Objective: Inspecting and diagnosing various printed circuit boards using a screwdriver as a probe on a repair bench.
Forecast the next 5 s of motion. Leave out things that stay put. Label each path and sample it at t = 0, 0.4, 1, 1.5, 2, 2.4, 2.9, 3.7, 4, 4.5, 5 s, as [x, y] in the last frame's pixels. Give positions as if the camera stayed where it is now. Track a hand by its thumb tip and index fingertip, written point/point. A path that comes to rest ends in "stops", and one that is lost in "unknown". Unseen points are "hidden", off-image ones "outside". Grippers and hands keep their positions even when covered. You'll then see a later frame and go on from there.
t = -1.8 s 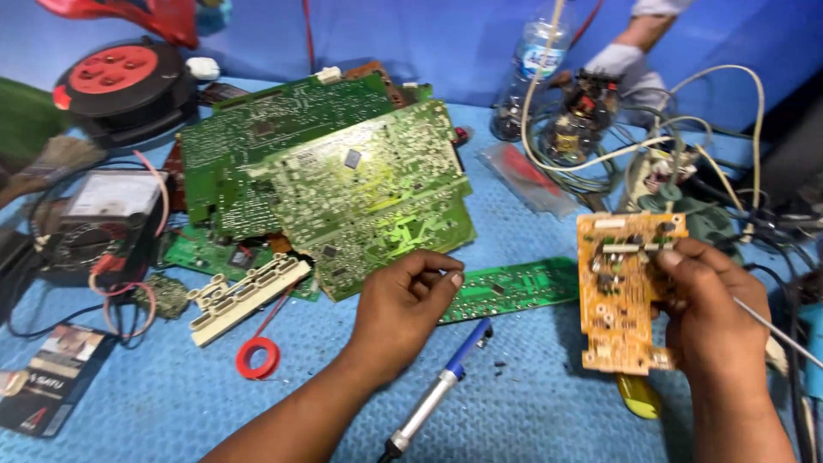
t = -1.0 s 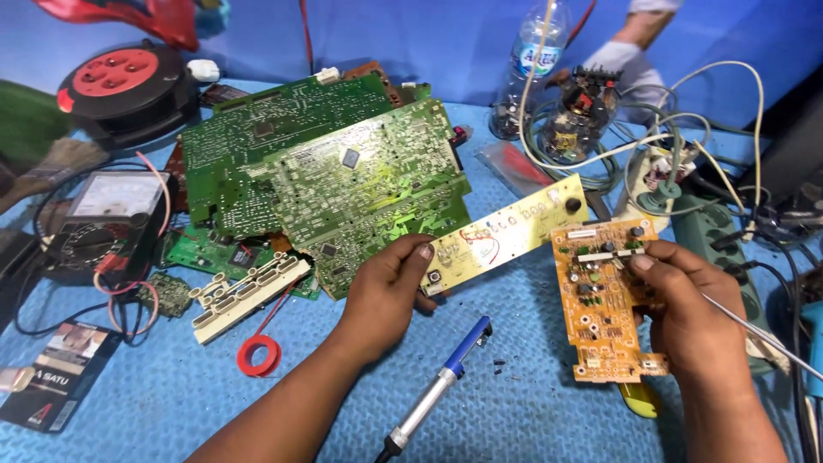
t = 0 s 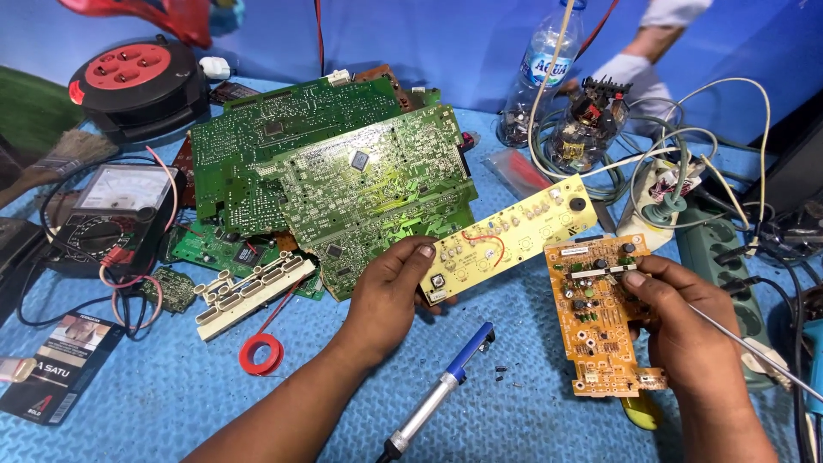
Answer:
small orange circuit board: [598, 315] [597, 315] [584, 325] [560, 328] [554, 342] [548, 344] [546, 349] stops
narrow yellow and green circuit board: [509, 239] [507, 238] [507, 234] [511, 237] [513, 240] [513, 241] [514, 242] [513, 246] [513, 246] [514, 247] [517, 271]
long screwdriver with green handle: [769, 361] [765, 362] [758, 374] [730, 379] [736, 366] [729, 360] [724, 357] [694, 375] [693, 375] [670, 380] [761, 378]
left hand: [429, 251]/[444, 244] [428, 249]/[443, 244] [427, 249]/[440, 240] [428, 251]/[444, 244] [427, 250]/[444, 247] [428, 251]/[444, 247] [428, 251]/[444, 249] [429, 252]/[445, 251] [428, 252]/[444, 250] [428, 252]/[445, 252] [430, 259]/[446, 266]
right hand: [633, 276]/[635, 261] [631, 276]/[633, 261] [606, 284]/[602, 276] [578, 287]/[569, 277] [570, 296]/[559, 290] [565, 299]/[554, 295] [560, 303]/[547, 299] [555, 305]/[548, 290] [556, 307]/[552, 290] [555, 305]/[556, 287] [623, 270]/[614, 242]

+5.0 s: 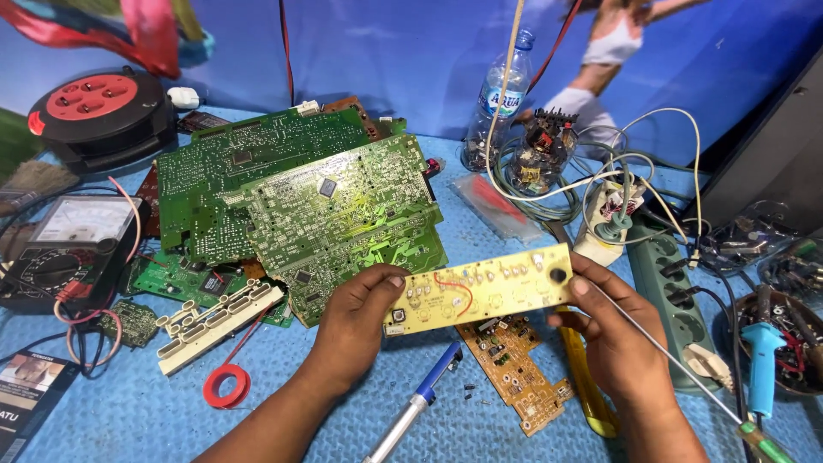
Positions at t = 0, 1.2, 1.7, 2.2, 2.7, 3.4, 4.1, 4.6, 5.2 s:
narrow yellow and green circuit board: [480, 289] [472, 284] [466, 287] [463, 288] [471, 277] [482, 282] [481, 290] [479, 291] [494, 288]
long screwdriver with green handle: [697, 379] [694, 373] [676, 355] [668, 349] [663, 363] [700, 383] [678, 368] stops
left hand: [397, 281]/[413, 288] [393, 273]/[396, 279] [395, 286]/[400, 277] [400, 285]/[401, 280] [411, 288]/[406, 268] [414, 299]/[416, 277] [408, 317]/[422, 292] stops
right hand: [574, 285]/[567, 259] [569, 288]/[566, 270] [578, 287]/[578, 270] [580, 288]/[580, 273] [589, 286]/[597, 274] [612, 290]/[601, 268] [597, 294]/[616, 261] [597, 294]/[616, 263] [594, 297]/[611, 265]

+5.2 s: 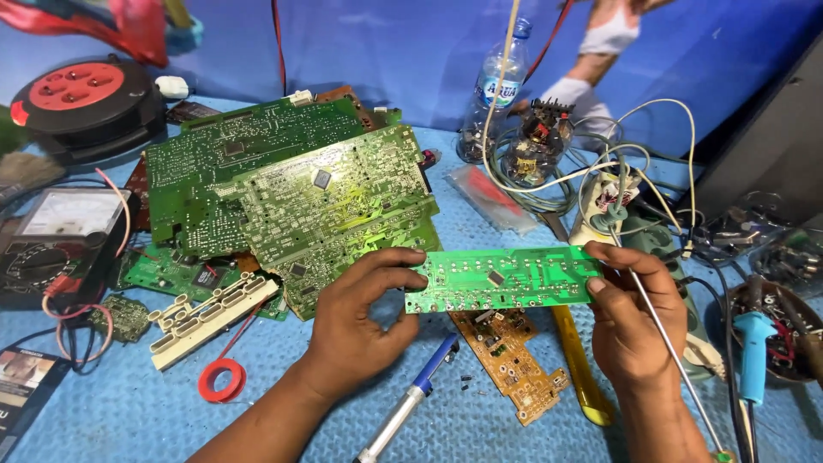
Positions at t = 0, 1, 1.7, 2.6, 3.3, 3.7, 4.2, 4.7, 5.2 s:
narrow yellow and green circuit board: [504, 279] [499, 294] [514, 307] [536, 285] [523, 292] hidden hidden hidden hidden
large green and orange circuit board with display: [336, 216] [336, 216] [333, 219] [339, 194] [443, 244] [476, 283] [473, 276] [474, 300] [474, 305]
long screwdriver with green handle: [675, 360] [687, 348] [674, 317] [706, 321] [623, 342] [693, 294] [704, 297] [690, 310] [669, 328]
left hand: [408, 311]/[423, 285] [419, 293]/[415, 276] [285, 217]/[267, 173] [292, 173]/[269, 153] [400, 277]/[409, 257] [431, 373]/[456, 360] [399, 280]/[363, 219] [398, 291]/[406, 273] [406, 303]/[414, 281]
right hand: [595, 288]/[612, 255] [589, 275]/[587, 271] [580, 271]/[579, 278] [596, 261]/[592, 263] [594, 258]/[594, 246] [573, 286]/[546, 281] [575, 294]/[572, 258] [574, 282]/[566, 268] [569, 290]/[571, 283]

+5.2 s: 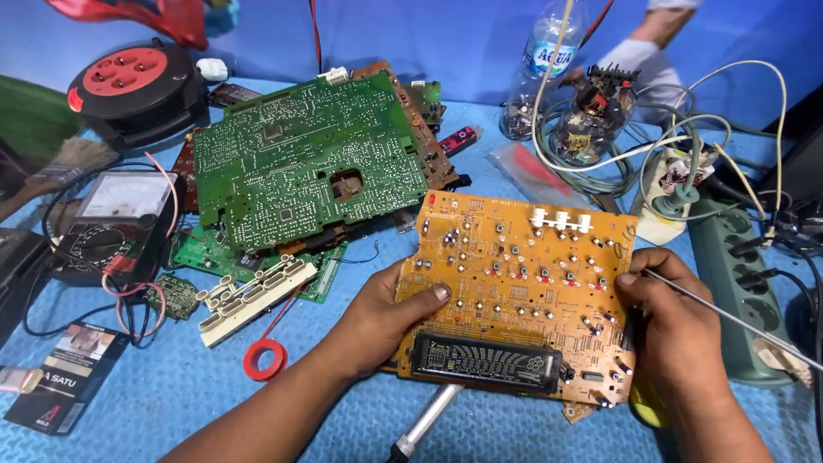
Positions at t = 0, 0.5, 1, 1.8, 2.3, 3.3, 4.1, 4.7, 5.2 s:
large green and orange circuit board with display: [517, 297] [518, 299] [522, 297] [528, 300] [529, 308] [527, 318] [516, 294] [492, 282] [492, 284]
long screwdriver with green handle: [754, 333] [760, 339] [741, 332] [737, 333] [738, 338] [729, 354] [770, 340] [670, 407] [705, 382]
left hand: [445, 295]/[453, 271] [446, 298]/[451, 275] [446, 301]/[454, 273] [444, 294]/[449, 265] [426, 266]/[426, 250] [403, 256]/[412, 233] [412, 260]/[427, 236] [407, 252]/[421, 237] [400, 248]/[412, 236]
right hand: [628, 285]/[630, 277] [628, 288]/[632, 279] [630, 287]/[632, 276] [636, 285]/[641, 274] [650, 291]/[650, 275] [660, 353]/[657, 314] [633, 271]/[633, 260] [580, 319]/[578, 310] [609, 294]/[631, 273]

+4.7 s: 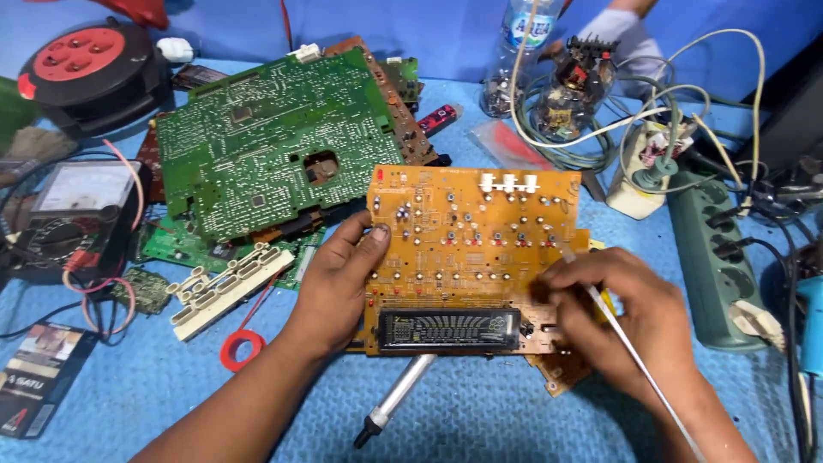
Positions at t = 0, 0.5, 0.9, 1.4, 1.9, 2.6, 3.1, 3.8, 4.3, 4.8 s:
large green and orange circuit board with display: [471, 261] [471, 262] [485, 273] [484, 268] [481, 255] [470, 242] [459, 198] [552, 176] [534, 237] [472, 346]
long screwdriver with green handle: [647, 377] [681, 351] [765, 353] [790, 354] [797, 316] [795, 329] [795, 333] outside [793, 337] [727, 419]
blue and silver desoldering pump: [399, 392] [399, 392] [399, 392] [399, 392] [399, 392] [399, 392] [399, 392] [399, 392] [350, 398] [322, 304]
left hand: [382, 233]/[397, 217] [375, 229]/[388, 218] [379, 235]/[392, 222] [373, 235]/[375, 225] [369, 232]/[358, 223] [352, 225]/[350, 201] [352, 221]/[358, 202] [421, 281]/[402, 257] [354, 419]/[366, 380] [378, 319]/[347, 308]
right hand: [559, 294]/[557, 285] [588, 268]/[609, 246] [615, 260]/[619, 231] [631, 281]/[624, 223] [638, 272]/[615, 234] [625, 278]/[620, 242] [604, 269]/[604, 246] [704, 245]/[730, 230] [674, 273]/[703, 261] [598, 414]/[589, 365]

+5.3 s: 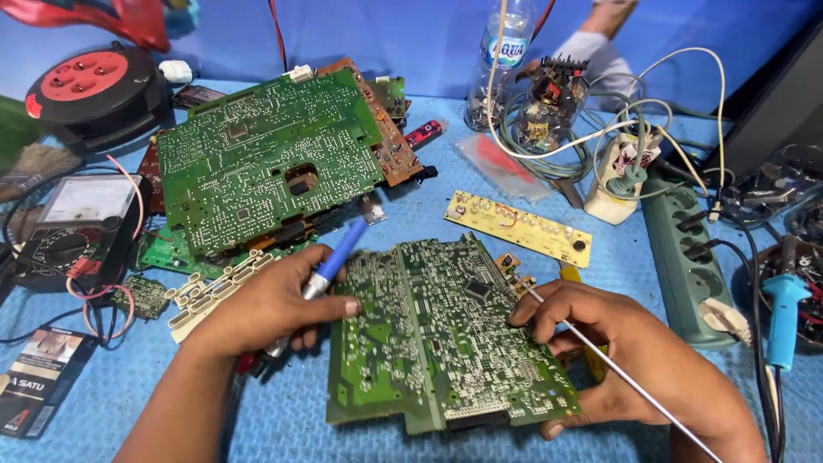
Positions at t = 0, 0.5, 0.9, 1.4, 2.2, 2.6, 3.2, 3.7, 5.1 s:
large green and orange circuit board with display: [441, 334] [425, 318] [428, 316] [424, 318] [415, 320] [423, 296] [397, 281] stops
long screwdriver with green handle: [643, 394] [651, 415] [683, 338] [605, 243] [526, 261] [545, 241] [610, 282] [598, 263] [594, 251]
blue and silver desoldering pump: [306, 298] [306, 287] [316, 292] [315, 293] [296, 295] [316, 285] [293, 274] [318, 291] [308, 325]
left hand: [356, 310]/[346, 279] [356, 298]/[339, 271] [362, 310]/[336, 284] [360, 309]/[331, 285] [350, 303]/[333, 278] [358, 289]/[346, 270] [333, 261]/[315, 254] [345, 284]/[340, 237] [455, 378]/[453, 268]
right hand: [543, 430]/[542, 344] [538, 434]/[524, 358] [550, 296]/[514, 289] [539, 315]/[529, 330] [500, 308]/[493, 299] [501, 288]/[496, 268] [499, 309]/[487, 293] [496, 306]/[484, 301] [489, 313]/[502, 305]

